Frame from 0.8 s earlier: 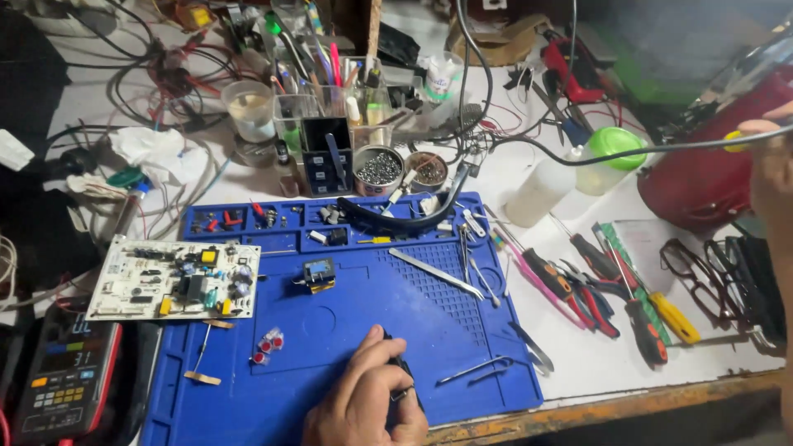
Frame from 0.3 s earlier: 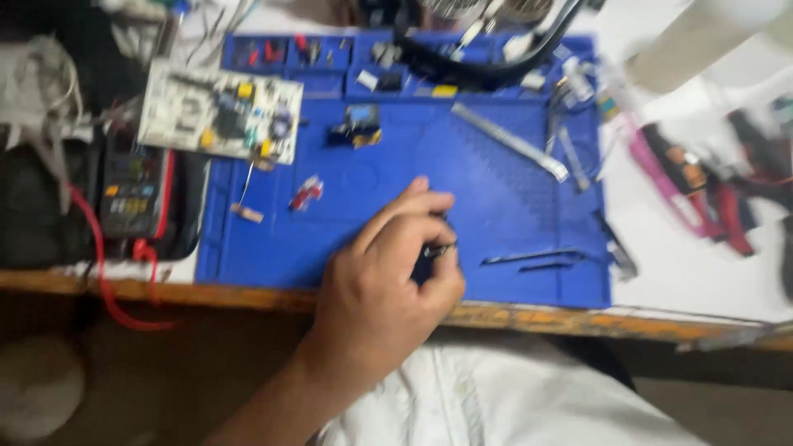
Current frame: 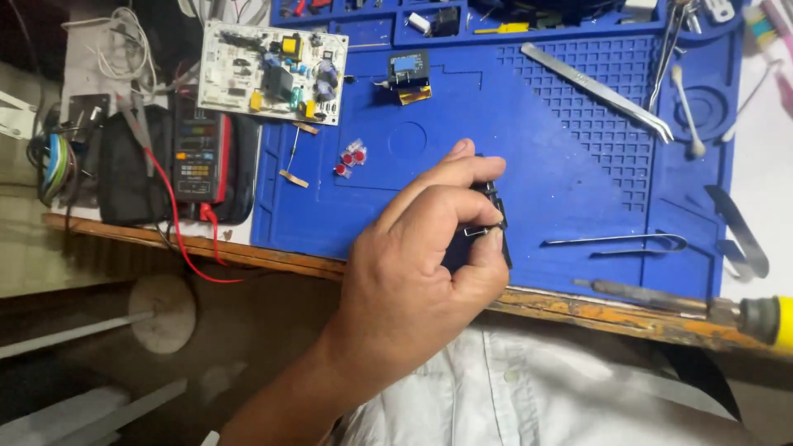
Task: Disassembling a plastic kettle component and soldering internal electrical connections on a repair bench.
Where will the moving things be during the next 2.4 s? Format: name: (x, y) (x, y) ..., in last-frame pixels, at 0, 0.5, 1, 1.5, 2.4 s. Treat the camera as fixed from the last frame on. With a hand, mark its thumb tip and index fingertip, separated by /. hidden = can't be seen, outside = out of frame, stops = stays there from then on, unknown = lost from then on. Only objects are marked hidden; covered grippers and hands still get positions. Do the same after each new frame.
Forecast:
yellow and blue soldering iron: hidden (550, 154) (524, 165) (530, 172) (531, 179)
black plastic kettle component: (483, 228) (506, 224) (477, 233) (486, 235) (487, 236)
left hand: (479, 228)/(489, 224) (498, 248)/(499, 233) (468, 240)/(455, 229) (495, 254)/(476, 244) (503, 252)/(486, 242)

